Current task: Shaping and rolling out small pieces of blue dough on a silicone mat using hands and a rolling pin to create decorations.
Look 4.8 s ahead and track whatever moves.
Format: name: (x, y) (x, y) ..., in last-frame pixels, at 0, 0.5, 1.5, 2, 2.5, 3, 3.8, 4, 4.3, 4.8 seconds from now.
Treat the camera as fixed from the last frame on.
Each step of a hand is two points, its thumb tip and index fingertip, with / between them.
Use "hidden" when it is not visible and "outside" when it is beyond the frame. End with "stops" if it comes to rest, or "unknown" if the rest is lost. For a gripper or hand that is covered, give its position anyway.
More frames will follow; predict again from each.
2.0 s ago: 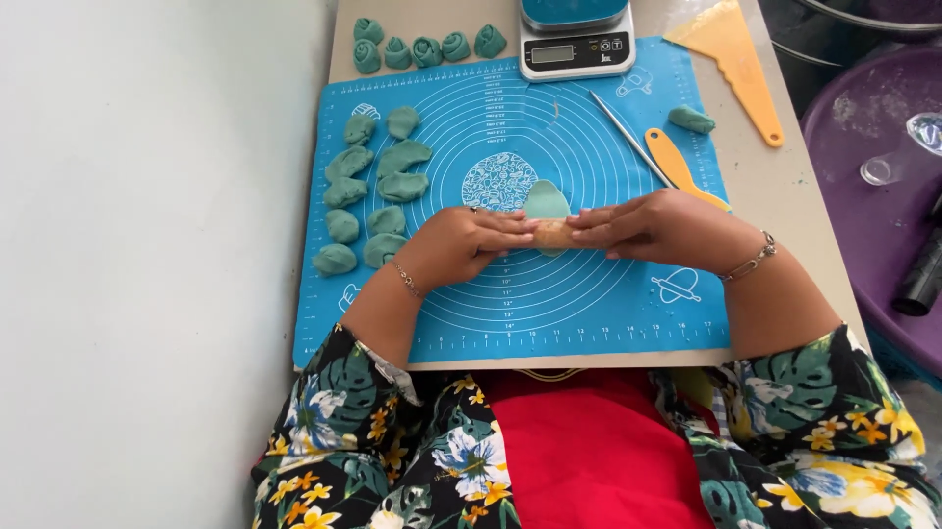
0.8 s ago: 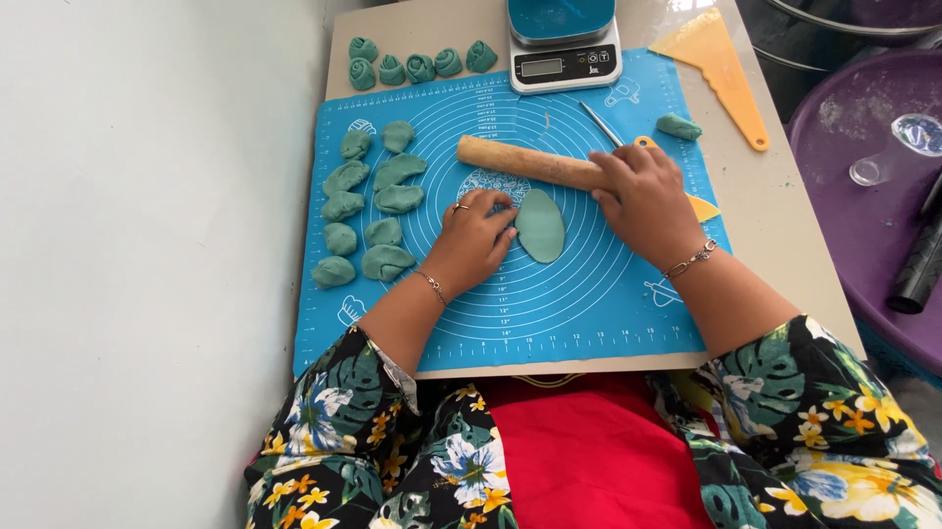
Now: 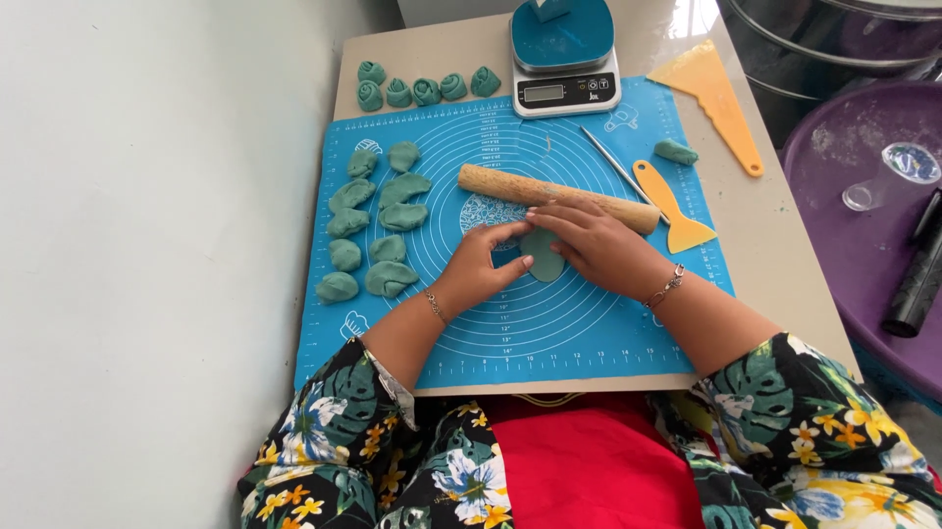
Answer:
left hand: (532, 257)/(535, 225) (537, 267)/(535, 224) (522, 253)/(522, 234) (521, 250)/(521, 231) (519, 247)/(523, 229) (526, 264)/(524, 234) (531, 272)/(529, 238) (528, 266)/(526, 238) (525, 263)/(525, 234) (514, 254)/(517, 238)
right hand: (554, 245)/(530, 218) (555, 245)/(545, 230) (556, 233)/(558, 233) (557, 238)/(556, 232) (558, 239)/(562, 236) (543, 270)/(533, 243) (551, 271)/(543, 248) (551, 275)/(542, 251) (564, 266)/(557, 247) (582, 227)/(574, 211)

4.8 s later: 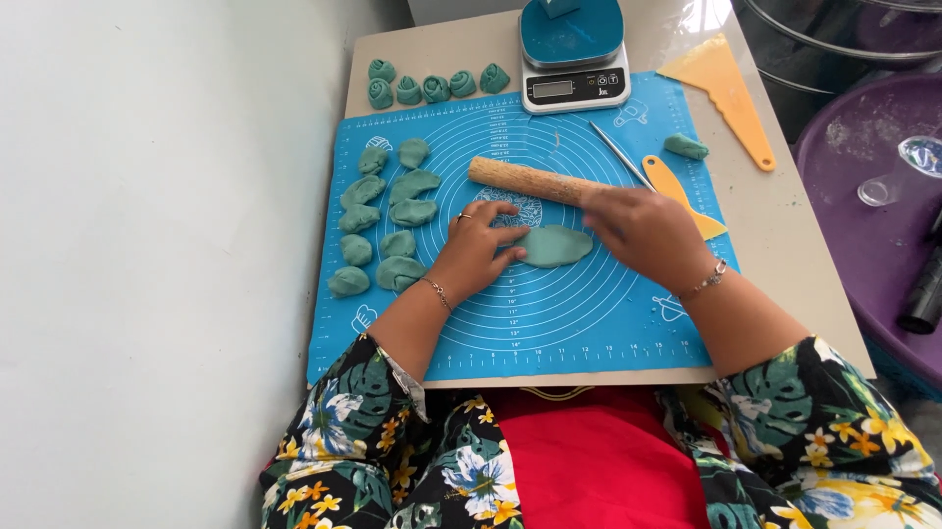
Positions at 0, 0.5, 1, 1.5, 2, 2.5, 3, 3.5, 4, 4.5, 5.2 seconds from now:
wooden rolling pin: (568, 191) (548, 203) (550, 240) (552, 227) (558, 245) (553, 238) (553, 242) (553, 248) (553, 234) (552, 246) (554, 253)
left hand: (523, 249)/(525, 233) (511, 216)/(512, 182) (517, 221)/(489, 196) (514, 192)/(488, 170) (521, 231)/(502, 207) (513, 210)/(491, 188) (520, 228)/(496, 199) (521, 253)/(504, 213) (517, 212)/(496, 185) (525, 251)/(507, 211) (524, 265)/(511, 225)
right hand: (591, 222)/(583, 206) (588, 211)/(577, 194) (593, 213)/(589, 188) (585, 187)/(597, 158) (582, 236)/(590, 194) (583, 211)/(598, 174) (582, 219)/(601, 176) (579, 243)/(590, 197) (583, 200)/(593, 163) (582, 244)/(587, 198) (584, 260)/(590, 213)

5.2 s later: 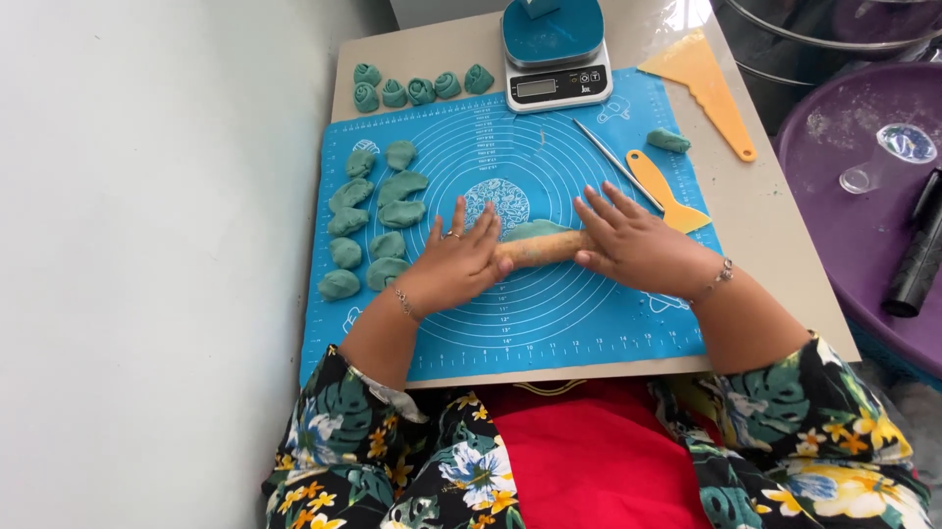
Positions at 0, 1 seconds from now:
left hand: (512, 263)/(498, 223) (504, 243)/(485, 214)
right hand: (572, 256)/(576, 209) (580, 235)/(587, 186)

